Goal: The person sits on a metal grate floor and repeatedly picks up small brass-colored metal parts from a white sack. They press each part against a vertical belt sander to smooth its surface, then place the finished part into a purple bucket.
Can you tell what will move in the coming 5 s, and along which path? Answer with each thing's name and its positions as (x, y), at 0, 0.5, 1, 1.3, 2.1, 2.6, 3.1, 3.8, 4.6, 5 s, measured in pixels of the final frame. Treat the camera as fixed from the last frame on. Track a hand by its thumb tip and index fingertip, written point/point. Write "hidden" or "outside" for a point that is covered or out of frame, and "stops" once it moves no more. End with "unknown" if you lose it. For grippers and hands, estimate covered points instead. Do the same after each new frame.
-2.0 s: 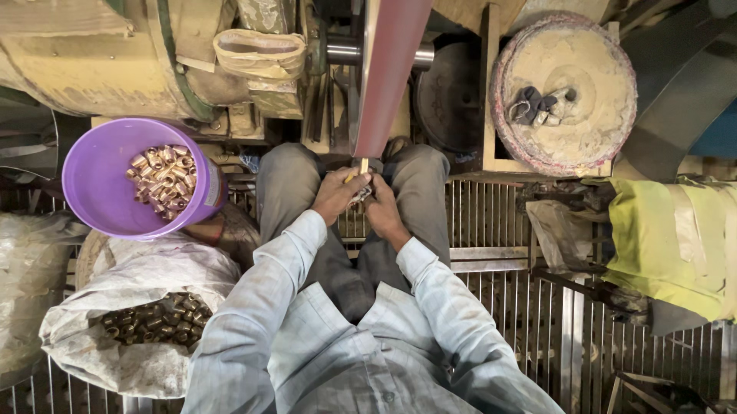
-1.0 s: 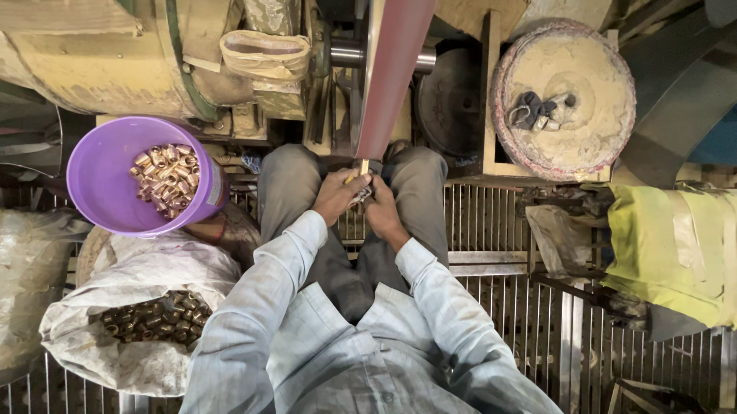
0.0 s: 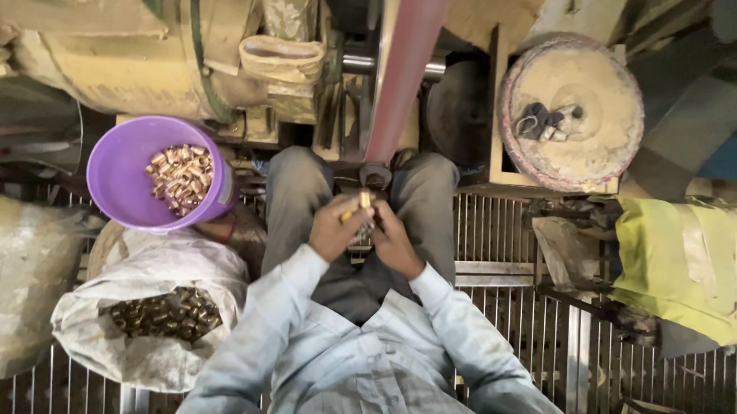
long brass rod piece: (365, 201) (370, 267) (374, 241) (364, 240) (345, 255) (342, 283) (366, 275) (356, 274) (349, 286) (350, 260)
left hand: (368, 214)/(368, 201) (368, 270)/(369, 247) (187, 305)/(181, 300) (211, 306)/(202, 297) (167, 313)/(163, 307) (280, 287)/(285, 271) (188, 323)/(176, 307) (183, 292)/(153, 290) (203, 285)/(186, 285) (203, 281)/(193, 277)
right hand: (368, 227)/(362, 209) (373, 260)/(361, 253) (369, 260)/(360, 247) (362, 258)/(354, 248) (347, 269)/(346, 253) (353, 293)/(352, 272) (367, 285)/(370, 265) (359, 286)/(360, 267) (353, 297)/(353, 277) (356, 276)/(354, 259)

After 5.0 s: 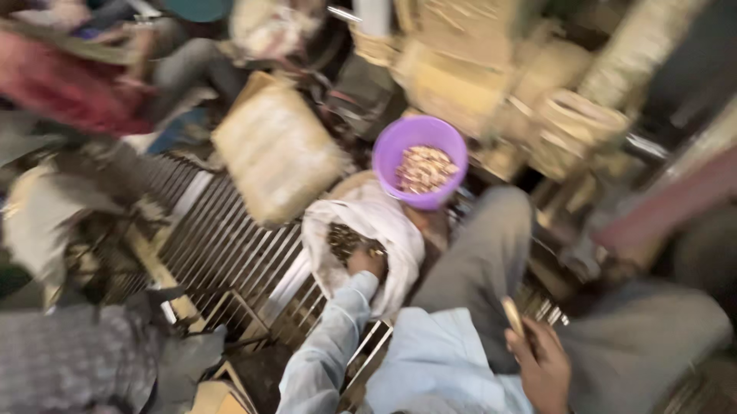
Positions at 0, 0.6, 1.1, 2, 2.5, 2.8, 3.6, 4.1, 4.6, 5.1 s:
long brass rod piece: (514, 317) (502, 312) (542, 345) (541, 345) (538, 348) (547, 342) (549, 335) (556, 347) (554, 315) (554, 328)
small brass fitting: hidden (474, 305) (518, 336) (518, 328) (518, 328) (526, 316) (537, 323) hidden hidden hidden
left hand: (378, 249)/(374, 242) (459, 295)/(471, 299) (507, 339)/(521, 333) (511, 341)/(522, 326) (519, 345)/(532, 328) (520, 327)/(537, 308) (540, 306)/(544, 319) (547, 303)/(545, 301) (547, 285)/(545, 294) (545, 291)/(544, 294)
right hand: (511, 335)/(518, 320) (482, 319)/(492, 304) (521, 351)/(533, 330) (552, 364)/(563, 337) (536, 366)/(549, 340) (536, 351)/(552, 331) (552, 343)/(559, 335) (550, 331)/(536, 339) (554, 330)/(567, 317) (566, 320)/(552, 329)

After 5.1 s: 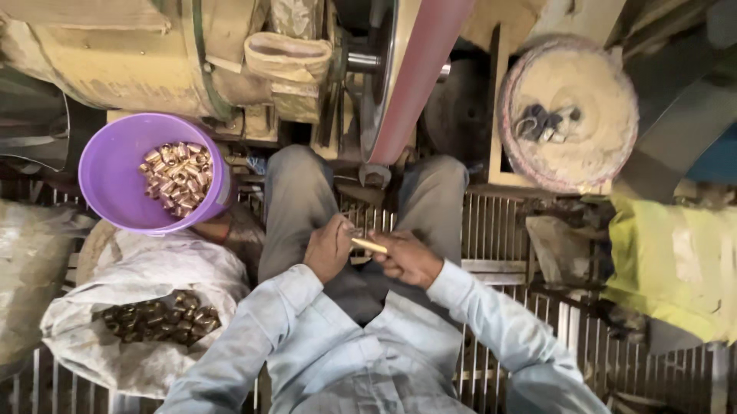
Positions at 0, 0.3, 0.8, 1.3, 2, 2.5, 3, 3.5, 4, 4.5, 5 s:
long brass rod piece: (371, 245) (362, 235) (365, 231) (372, 234) (371, 233) (367, 229) (395, 237) (397, 216) (396, 174) stops
small brass fitting: hidden hidden hidden hidden hidden hidden (369, 230) (373, 211) (376, 171) stops
left hand: (346, 221)/(348, 223) (344, 218)/(348, 221) (352, 211)/(350, 213) (351, 214)/(350, 215) (353, 211)/(353, 213) (351, 212)/(354, 215) (351, 226)/(354, 214) (374, 220)/(376, 209) (381, 178)/(389, 177) stops
right hand: (375, 230)/(371, 245) (372, 235)/(373, 239) (367, 232)/(373, 243) (372, 224)/(371, 244) (368, 243)/(369, 229) (366, 237)/(363, 236) (393, 247)/(392, 234) (399, 224)/(399, 209) (402, 182)/(403, 167) stops

